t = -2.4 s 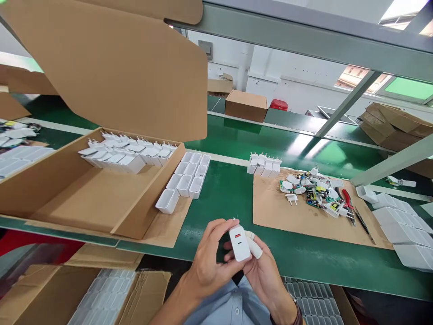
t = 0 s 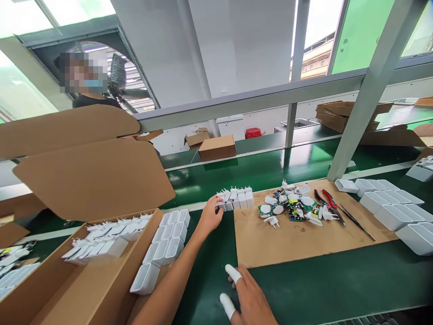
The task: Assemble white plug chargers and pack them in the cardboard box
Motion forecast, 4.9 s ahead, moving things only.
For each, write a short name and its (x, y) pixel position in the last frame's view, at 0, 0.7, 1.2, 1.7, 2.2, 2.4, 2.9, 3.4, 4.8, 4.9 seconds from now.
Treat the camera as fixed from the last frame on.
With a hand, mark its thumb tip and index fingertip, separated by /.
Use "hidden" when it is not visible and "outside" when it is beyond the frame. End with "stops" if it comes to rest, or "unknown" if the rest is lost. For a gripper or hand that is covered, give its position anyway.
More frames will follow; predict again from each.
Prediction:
white charger shell: (173, 249) (172, 246) (205, 278) (207, 279) (208, 280) (207, 282) (205, 280) (202, 287) stops
circuit board with white plug cap: (268, 214) (268, 214) (268, 214) (260, 223) (258, 244) (257, 243) (233, 263) (209, 283) stops
left hand: (223, 208)/(224, 201) (174, 256)/(176, 257) (206, 289)/(207, 281) unknown
right hand: (228, 301)/(223, 274) (233, 294)/(221, 281) (259, 255)/(249, 241) (268, 224)/(263, 223) (271, 247)/(255, 228) (261, 253)/(253, 228) (243, 271)/(231, 250) (231, 294)/(205, 269) (227, 289)/(206, 277) (227, 289)/(205, 277)

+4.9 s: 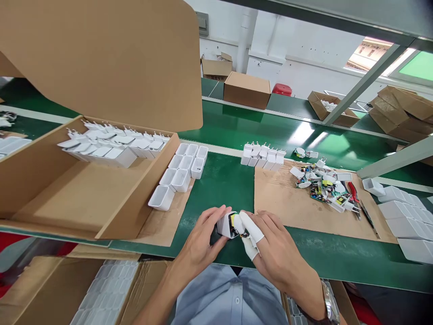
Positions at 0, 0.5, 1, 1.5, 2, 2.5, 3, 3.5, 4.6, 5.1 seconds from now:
white charger shell: (225, 226) (229, 227) (235, 232) (239, 234) (240, 234) (240, 244) (240, 229) (243, 226) (239, 247) (236, 234)
circuit board with white plug cap: (237, 225) (234, 233) (230, 229) (229, 233) (229, 231) (234, 223) (254, 215) (240, 219) (230, 227) (249, 216)
left hand: (224, 231)/(226, 206) (222, 235)/(228, 209) (224, 243)/(231, 220) (227, 239)/(230, 227) (228, 240)/(227, 222) (254, 257)/(237, 222) (238, 244)/(229, 219) (225, 235)/(225, 218) (241, 251)/(231, 226) (235, 245)/(231, 220)
right hand: (260, 240)/(240, 223) (242, 245)/(236, 213) (245, 245)/(232, 231) (245, 247)/(239, 231) (247, 250)/(237, 236) (251, 238)/(242, 231) (255, 237)/(252, 224) (253, 242)/(242, 229) (245, 240)/(237, 236) (247, 237)/(244, 227)

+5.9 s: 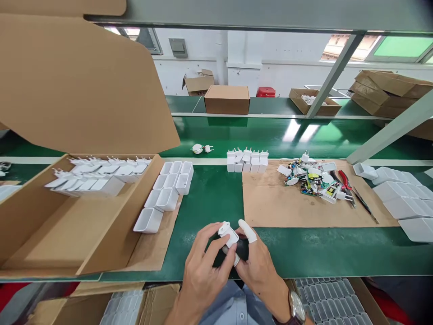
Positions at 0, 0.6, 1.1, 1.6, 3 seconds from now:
white charger shell: (229, 237) (228, 223) (221, 166) (225, 162) (214, 165)
circuit board with white plug cap: (225, 229) (224, 216) (220, 159) (225, 155) hidden
white charger shell: (148, 220) (148, 220) (148, 220) (148, 220) (201, 222)
left hand: (228, 242)/(232, 238) (226, 228)/(226, 224) (221, 170)/(222, 165) (226, 169)/(226, 159) (201, 234)/(200, 238)
right hand: (238, 247)/(241, 220) (237, 247)/(241, 221) (236, 243)/(237, 221) (232, 245)/(232, 228) (236, 246)/(232, 228)

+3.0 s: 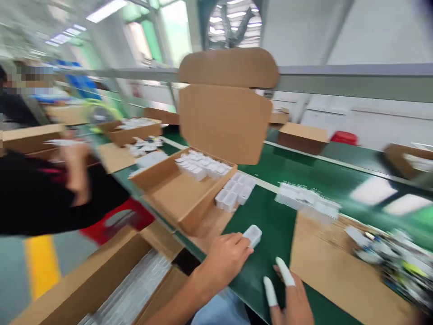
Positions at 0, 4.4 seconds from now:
white charger shell: (252, 237) (256, 256)
left hand: (251, 247)/(247, 250) (263, 272)/(257, 237)
right hand: (275, 285)/(278, 262) (306, 311)/(308, 289)

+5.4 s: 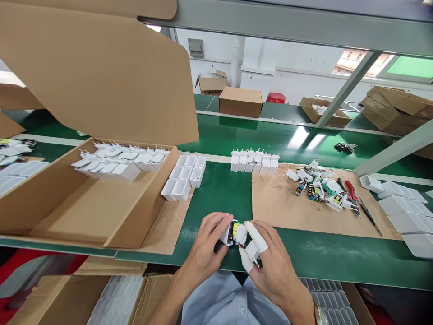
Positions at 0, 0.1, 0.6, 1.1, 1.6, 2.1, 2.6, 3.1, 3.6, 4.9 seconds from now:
white charger shell: (227, 233) (227, 233) (226, 232) (226, 230) (225, 231) (229, 233) (233, 235) (233, 235) (233, 236) (237, 237)
circuit board with white plug cap: (240, 234) (240, 234) (239, 232) (238, 230) (236, 229) (236, 245) (223, 237) (221, 238) (222, 238) (236, 215)
left hand: (224, 235)/(234, 217) (224, 236)/(234, 217) (223, 235)/(234, 217) (224, 235)/(233, 216) (224, 235)/(232, 216) (223, 243)/(232, 218) (222, 243)/(229, 224) (219, 239)/(220, 229) (219, 238)/(219, 229) (243, 248)/(230, 220)
right hand: (253, 249)/(246, 223) (253, 248)/(246, 222) (251, 245)/(245, 219) (250, 245)/(243, 217) (252, 244)/(238, 220) (238, 250)/(236, 218) (242, 243)/(230, 234) (242, 248)/(228, 234) (245, 246)/(238, 231) (246, 235)/(240, 229)

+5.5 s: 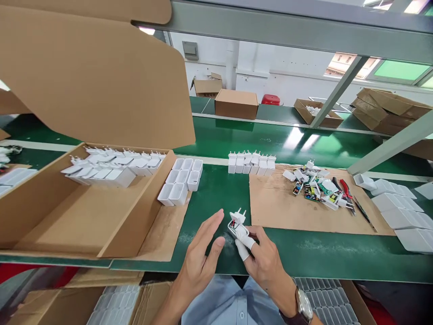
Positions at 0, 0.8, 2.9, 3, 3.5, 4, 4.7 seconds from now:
white charger shell: (239, 232) (238, 234) (234, 230) (238, 234) (221, 171) (226, 164) (226, 163)
circuit board with white plug cap: (237, 218) (237, 228) (232, 225) (234, 226) (221, 163) (226, 156) (227, 156)
left hand: (220, 239)/(223, 215) (237, 242)/(240, 246) (236, 245)/(232, 237) (239, 243)/(231, 237) (223, 174)/(218, 169) (226, 168)/(226, 162) (191, 189)/(192, 185)
right hand: (245, 242)/(237, 236) (244, 244)/(244, 233) (264, 255)/(259, 268) (271, 231)/(266, 239) (280, 231)/(272, 226) stops

